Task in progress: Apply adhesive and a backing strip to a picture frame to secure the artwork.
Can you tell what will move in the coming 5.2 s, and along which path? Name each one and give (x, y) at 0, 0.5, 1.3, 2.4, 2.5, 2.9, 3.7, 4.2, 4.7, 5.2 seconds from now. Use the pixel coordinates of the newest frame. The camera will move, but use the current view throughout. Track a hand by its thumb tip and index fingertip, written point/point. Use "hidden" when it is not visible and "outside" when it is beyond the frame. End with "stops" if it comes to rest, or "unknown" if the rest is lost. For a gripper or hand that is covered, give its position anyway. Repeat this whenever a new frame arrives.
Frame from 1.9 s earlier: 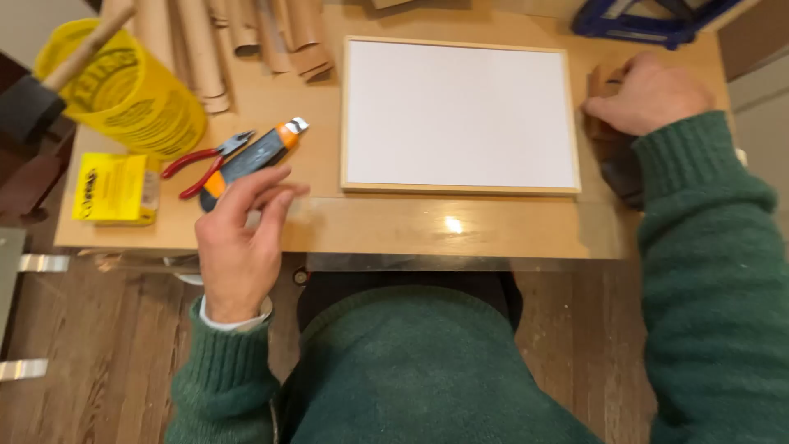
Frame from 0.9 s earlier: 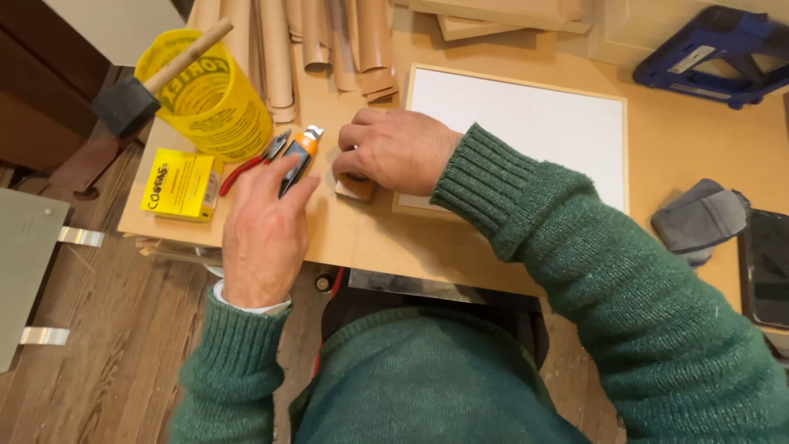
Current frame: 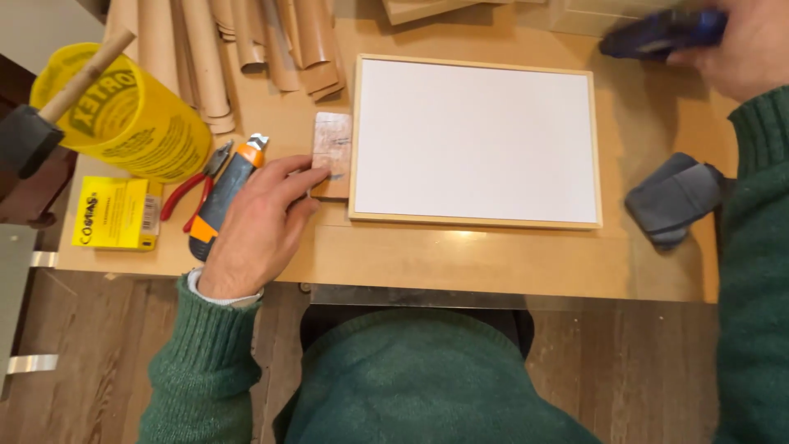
wooden sanding block: (332, 153) (327, 149) (324, 163) (326, 165) (328, 166) (325, 165) (325, 162) (327, 129) (333, 116) (329, 119)
blue staple gun: (672, 35) (597, 69) (396, 160) (380, 181) (386, 183) (386, 182) (395, 181) (430, 137) (430, 114) (425, 113)
left hand: (310, 200)/(320, 167) (320, 203)/(324, 164) (323, 207)/(323, 172) (328, 214)/(325, 178) (328, 209)/(323, 173) (325, 211)/(322, 175) (328, 207)/(324, 174) (328, 172)/(326, 142) (335, 162)/(327, 128) (336, 162)/(327, 129)

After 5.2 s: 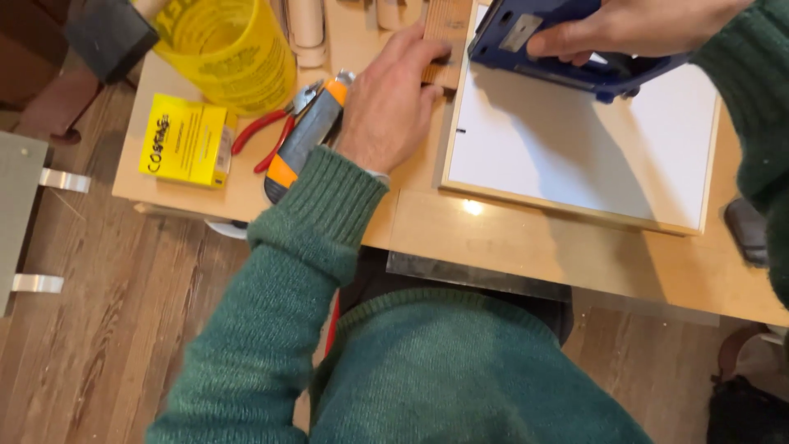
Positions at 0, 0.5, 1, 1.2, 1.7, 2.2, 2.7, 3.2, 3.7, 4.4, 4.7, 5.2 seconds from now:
wooden sanding block: (446, 33) (450, 33) (459, 14) (455, 11) (426, 59) (425, 54) (452, 40) outside outside (755, 139) (748, 128) (740, 137)
blue staple gun: (561, 43) (572, 43) (575, 26) (565, 22) (559, 20) (569, 27) (569, 27) (569, 27) (569, 27) (546, 35) (550, 25) (551, 60)
grey cloth: (748, 231) (748, 231) (748, 231) (748, 231) (748, 231) (748, 231) outside outside outside stops
left hand: (438, 86)/(440, 44) (440, 84)/(444, 41) (445, 75)/(451, 37) (447, 72)/(448, 41) (435, 112)/(416, 80) (413, 112)/(427, 60) (441, 99)/(449, 68) (446, 75)/(463, 35) outside (680, 66)/(653, 13) (697, 30)/(646, 27) (622, 35)/(614, 35)
right hand: (542, 39)/(561, 45) (546, 46)/(570, 50) (548, 36)/(553, 23) (528, 51)/(540, 8) (537, 24)/outside (742, 46)/(776, 5) (760, 216)/(770, 174) outside outside (713, 155)/(770, 122) (699, 159)/(777, 106) (760, 136)/(777, 123)

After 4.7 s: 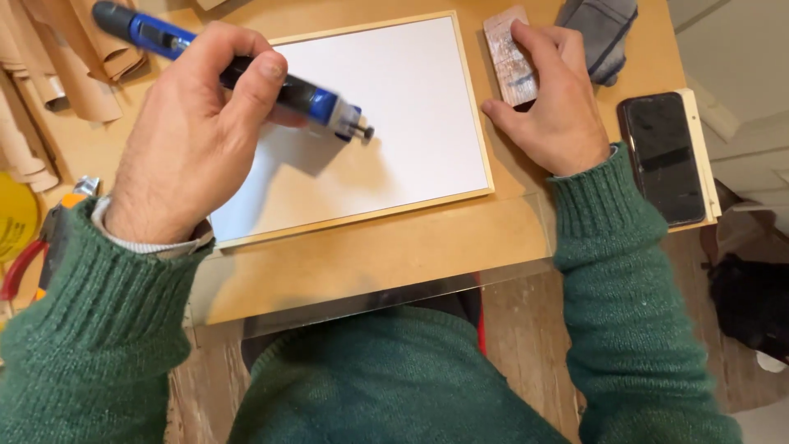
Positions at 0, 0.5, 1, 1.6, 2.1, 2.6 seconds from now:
wooden sanding block: (510, 58) (507, 70) (480, 93) (471, 92) (465, 78) (465, 77)
blue staple gun: (240, 72) (294, 85) (335, 85) (360, 81) (338, 75) (355, 71)
left hand: (276, 61)/(269, 61) (267, 71)/(276, 66) (298, 61)/(277, 65) (351, 75)/(329, 75) (380, 70)/(346, 62) (381, 69)/(348, 45)
right hand: (490, 104)/(521, 28) (523, 62)/(529, 44) (471, 119)/(490, 56) (467, 140)/(476, 55) (452, 135)/(470, 72) (452, 133)/(460, 35)

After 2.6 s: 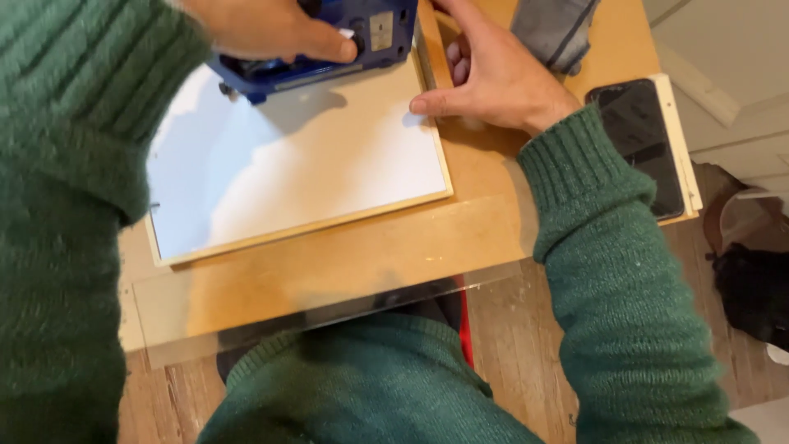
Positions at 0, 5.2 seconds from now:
wooden sanding block: (430, 43) (447, 112)
blue staple gun: (320, 43) (339, 97)
left hand: (338, 39)/(303, 14) (365, 88)/(344, 62)
right hand: (419, 108)/outside (441, 46)/(449, 49)

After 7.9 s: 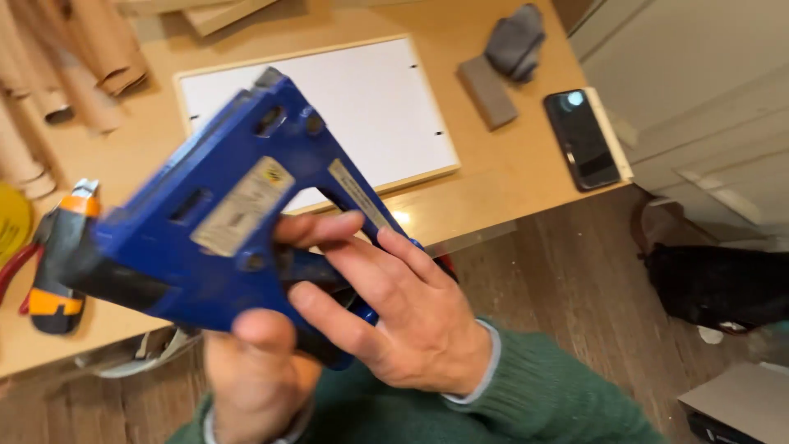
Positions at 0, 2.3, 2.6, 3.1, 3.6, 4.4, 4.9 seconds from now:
blue staple gun: (240, 216) hidden hidden hidden hidden hidden outside
wooden picture frame with white backing: (323, 123) (323, 123) (323, 123) (323, 123) (323, 123) (318, 123) (389, 157)
clear glass strip: (462, 216) (363, 256) (369, 251) (367, 270) (368, 265) (367, 255) (367, 255)
left hand: (245, 335)/(302, 235) (256, 363)/(210, 253) (243, 355)/(213, 251) (244, 372)/(213, 273) (236, 366)/(207, 267) (225, 193)/(216, 230) (222, 131)/(236, 164)

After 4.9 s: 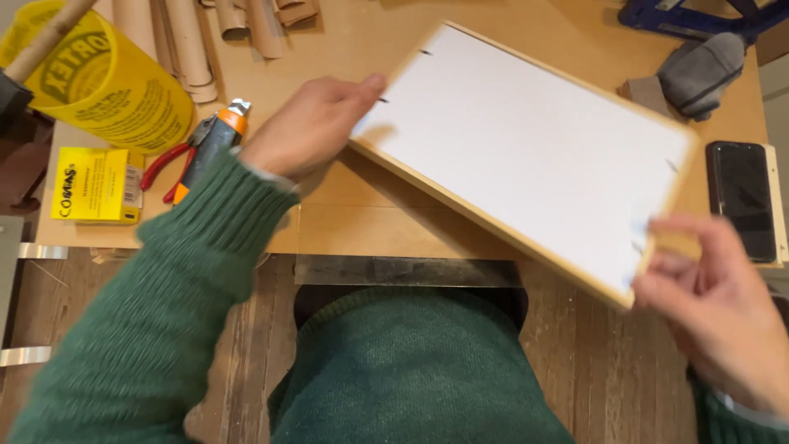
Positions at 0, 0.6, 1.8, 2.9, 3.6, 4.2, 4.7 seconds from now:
wooden picture frame with white backing: (520, 160) (535, 188) (495, 104) (493, 106) (499, 105) (487, 105) (481, 106)
clear glass strip: (456, 247) (456, 247) (461, 246) (452, 265) (451, 272) stops
left hand: (375, 84)/(366, 118) (396, 18)/(391, 34) (374, 287)/(391, 199) (357, 307)/(383, 225) (359, 313)/(387, 230) (356, 315)/(393, 216) (357, 317)/(405, 211)
right hand: (640, 280)/(647, 238) (542, 372)/(531, 317) (492, 262)/(473, 208) (503, 237)/(468, 213) (569, 227)/(594, 163) (547, 237)/(584, 144) (543, 231)/(571, 147)

